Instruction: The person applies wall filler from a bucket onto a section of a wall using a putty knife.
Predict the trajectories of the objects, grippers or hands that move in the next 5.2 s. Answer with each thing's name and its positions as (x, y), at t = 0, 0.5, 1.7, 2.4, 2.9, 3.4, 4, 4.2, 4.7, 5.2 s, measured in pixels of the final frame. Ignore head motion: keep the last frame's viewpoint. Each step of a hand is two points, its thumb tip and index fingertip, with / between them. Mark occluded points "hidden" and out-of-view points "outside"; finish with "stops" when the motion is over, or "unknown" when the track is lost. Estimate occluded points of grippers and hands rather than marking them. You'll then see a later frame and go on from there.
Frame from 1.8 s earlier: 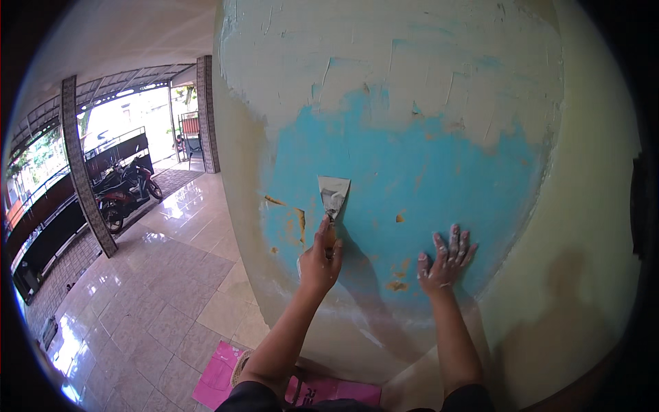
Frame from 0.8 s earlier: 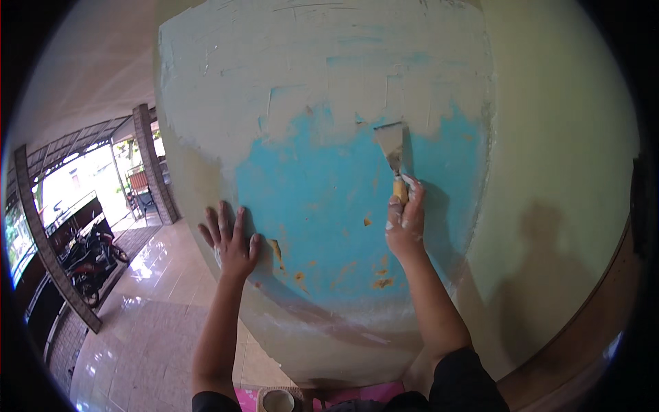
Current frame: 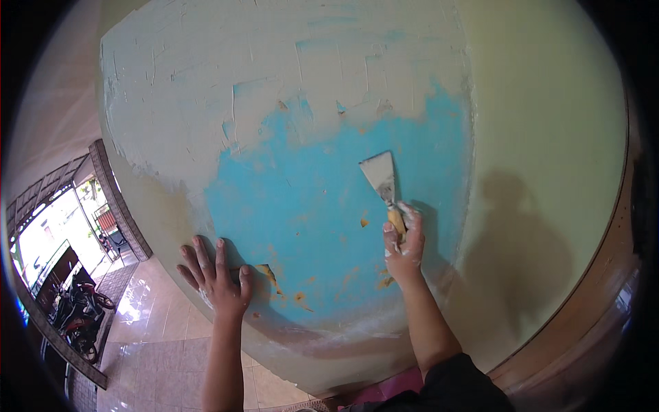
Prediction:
putty knife with yellow handle: (388, 199) (324, 168) (339, 204) (349, 219) (347, 220) (290, 205) (338, 226) (360, 195) (388, 256) (419, 206)
right hand: (386, 224)/(394, 205) (342, 192)/(338, 168) (346, 226)/(342, 204) (351, 233)/(349, 213) (344, 234)/(348, 212) (298, 223)/(295, 201) (339, 238)/(340, 218) (362, 218)/(366, 200) (387, 271)/(389, 255) (422, 225)/(425, 208)

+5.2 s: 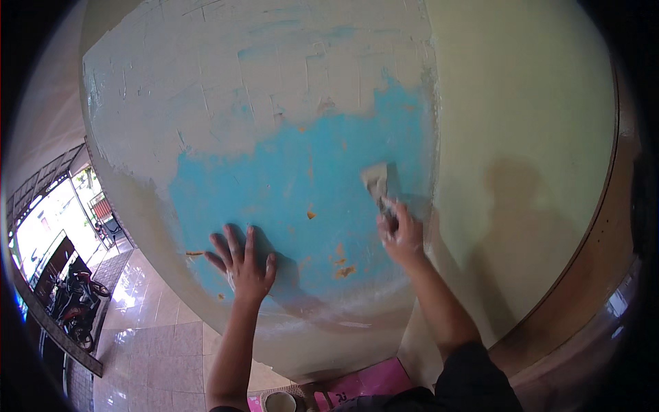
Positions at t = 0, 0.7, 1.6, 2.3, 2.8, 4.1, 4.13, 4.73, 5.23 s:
putty knife with yellow handle: (380, 199) (392, 141) (389, 235) (399, 171) (423, 96) (346, 267) (342, 271) (295, 342) (299, 398)
left hand: (270, 255)/(248, 228) (284, 234)/(266, 207) (298, 278)/(276, 261) (281, 257)/(254, 237) (283, 267)/(261, 247) (328, 290)/(311, 267) (336, 296)/(320, 273) (298, 355)/(291, 348) (300, 407)/(302, 411)
right hand: (382, 218)/(386, 201) (389, 165)/(394, 146) (385, 250)/(389, 234) (396, 186)/(397, 165) (418, 108)/(422, 92) (354, 274)/(359, 244) (350, 280)/(355, 249) (332, 295)/(324, 267) (335, 386)/(334, 384)

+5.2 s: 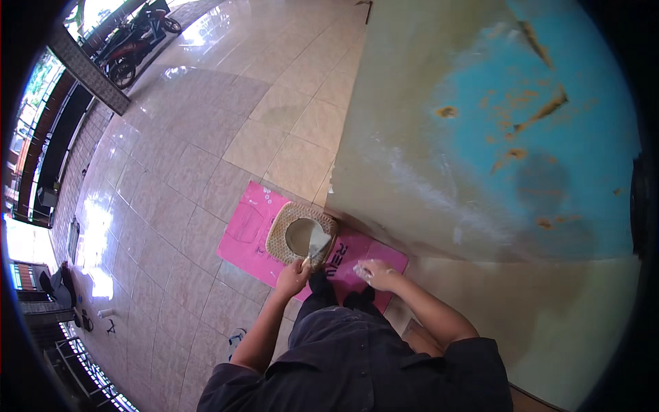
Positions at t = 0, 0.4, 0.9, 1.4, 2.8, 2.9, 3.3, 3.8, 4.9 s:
putty knife with yellow handle: (313, 251) (307, 249) (301, 246) (295, 243) (328, 219) (346, 215) (507, 233) (601, 259) (616, 219)
left hand: (307, 264)/(303, 266) (294, 250)/(292, 250) (308, 250)/(301, 250) (289, 251)/(291, 251) (308, 235)/(309, 224) (314, 220)/(316, 208) (452, 176)/(471, 154) (508, 150)/(536, 123) (505, 141)/(528, 114)
right hand: (357, 271)/(357, 266) (342, 259)/(340, 252) (337, 248)/(337, 240) (332, 237)/(330, 230) (334, 228)/(330, 228) (354, 223)/(344, 225) (512, 255)/(500, 244) (594, 279)/(598, 248) (597, 227)/(619, 228)

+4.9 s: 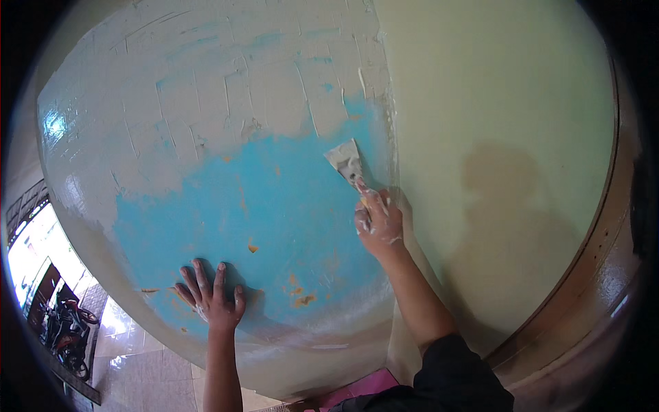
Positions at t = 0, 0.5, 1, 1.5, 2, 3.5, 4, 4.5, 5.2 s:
putty knife with yellow handle: (355, 178) (387, 125) (381, 149) (347, 44) (355, 69) (350, 157) (371, 196) (383, 131) (347, 179)
right hand: (359, 208)/(362, 177) (397, 163)/(399, 131) (385, 183)/(388, 154) (355, 88)/(355, 55) (368, 113)/(366, 80) (352, 193)/(352, 168) (369, 222)/(382, 199) (386, 153)/(391, 141) (340, 206)/(353, 192)

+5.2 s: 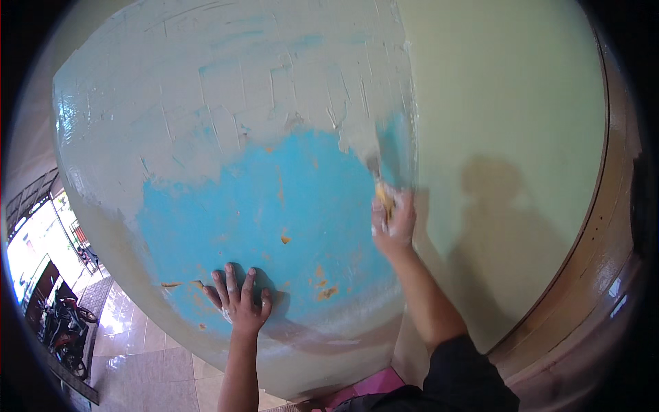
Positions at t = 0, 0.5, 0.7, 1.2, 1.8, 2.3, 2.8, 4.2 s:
putty knife with yellow handle: (376, 173) (372, 172) (357, 150) (381, 151) (397, 184) (393, 219) (391, 246) (159, 288)
left hand: (260, 291)/(249, 271) (260, 288)/(248, 268) (259, 290)/(246, 269) (258, 289)/(246, 268) (259, 290)/(245, 269) (261, 294)/(246, 273) (272, 302)/(251, 281) (150, 309)/(144, 299)
right hand: (369, 198)/(381, 185) (370, 199)/(380, 189) (358, 182)/(369, 175) (379, 183)/(389, 174) (395, 205)/(403, 197) (395, 241)/(406, 227) (395, 273)/(399, 256) (320, 264)/(318, 247)

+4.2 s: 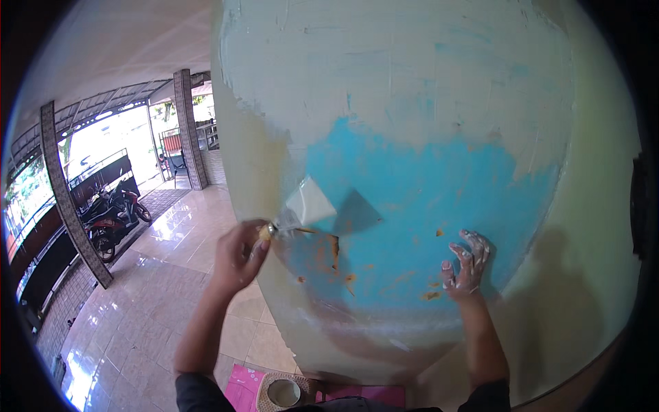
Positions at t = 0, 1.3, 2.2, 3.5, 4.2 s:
putty knife with yellow handle: (286, 220) (252, 53) (312, 227) (329, 157) (332, 207)
left hand: (266, 237)/(261, 225) (258, 118)/(248, 68) (315, 262)/(303, 227) (333, 199)/(322, 158) (334, 249)/(328, 205)
right hand: (448, 260)/(454, 244) (441, 246)/(446, 230) (442, 248)/(449, 232) (449, 263)/(452, 250) (450, 263)/(454, 252)

